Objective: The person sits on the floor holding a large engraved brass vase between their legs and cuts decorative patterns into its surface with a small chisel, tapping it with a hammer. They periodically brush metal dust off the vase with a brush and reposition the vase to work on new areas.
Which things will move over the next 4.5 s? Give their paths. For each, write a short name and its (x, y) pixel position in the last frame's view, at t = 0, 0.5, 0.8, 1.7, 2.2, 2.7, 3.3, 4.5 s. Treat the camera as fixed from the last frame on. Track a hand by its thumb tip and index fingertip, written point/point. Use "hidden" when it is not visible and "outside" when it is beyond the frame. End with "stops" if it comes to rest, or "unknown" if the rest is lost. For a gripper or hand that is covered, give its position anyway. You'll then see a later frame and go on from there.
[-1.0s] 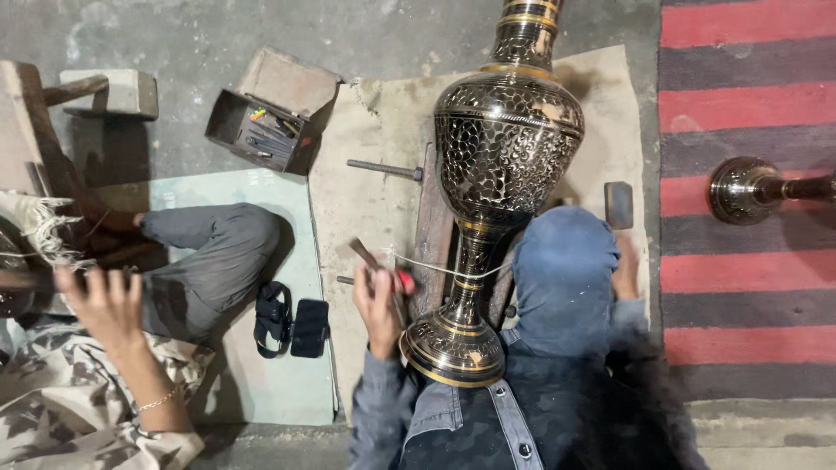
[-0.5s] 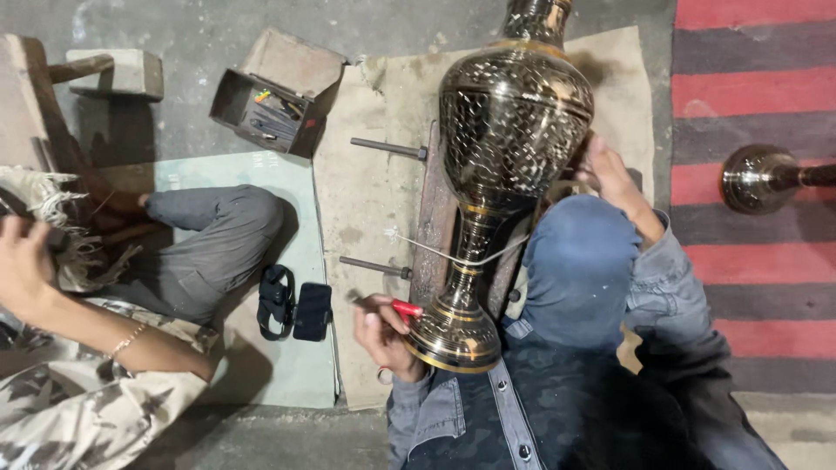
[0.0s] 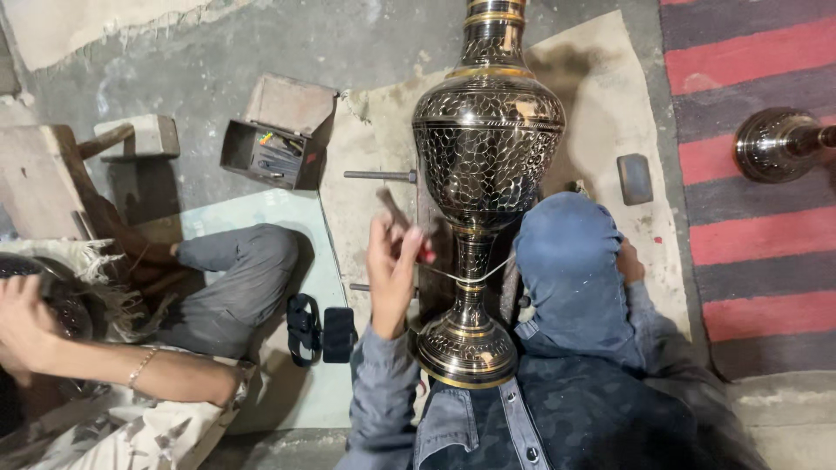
small steel chisel with red grip: (405, 225) (448, 194) (449, 199) hidden hidden hidden (463, 206) (391, 178)
red and black taped hammer stick with white tip: hidden (728, 129) (575, 124) (520, 155) (513, 157) (524, 154) (650, 176) (620, 173)
left hand: (417, 230)/(410, 218) (486, 187)/(466, 176) (478, 196)/(455, 186) (454, 204)/(436, 193) (471, 201)/(465, 191) (480, 203)/(466, 190) (472, 227)/(459, 205) (429, 178)/(407, 160)
right hand: (593, 219)/(604, 213) (628, 165)/(658, 128) (626, 125)/(643, 79) (617, 132)/(603, 98) (617, 138)/(622, 109) (611, 144)/(610, 113) (624, 126)/(627, 115) (658, 190)/(658, 167)

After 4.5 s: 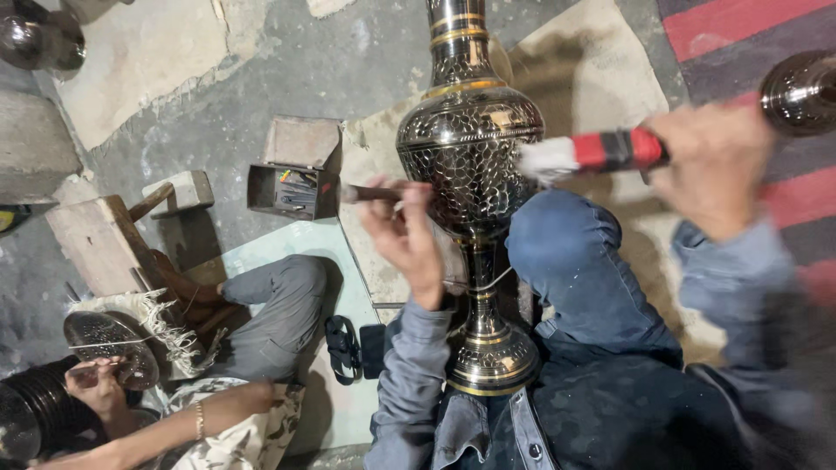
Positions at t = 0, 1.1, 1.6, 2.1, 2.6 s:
small steel chisel with red grip: (383, 195) (481, 130) (483, 139) (487, 128) hidden
red and black taped hammer stick with white tip: (611, 150) (605, 27) (549, 61) outside (557, 66)
left hand: (418, 189)/(395, 176) (496, 153)/(473, 121) (495, 149)/(474, 122) (494, 152)/(477, 115) (492, 156)/(481, 126)
right hand: (654, 160)/(647, 139) (615, 40)/outside (618, 55)/(615, 10) (588, 55)/(596, 29) (635, 49)/(633, 23)

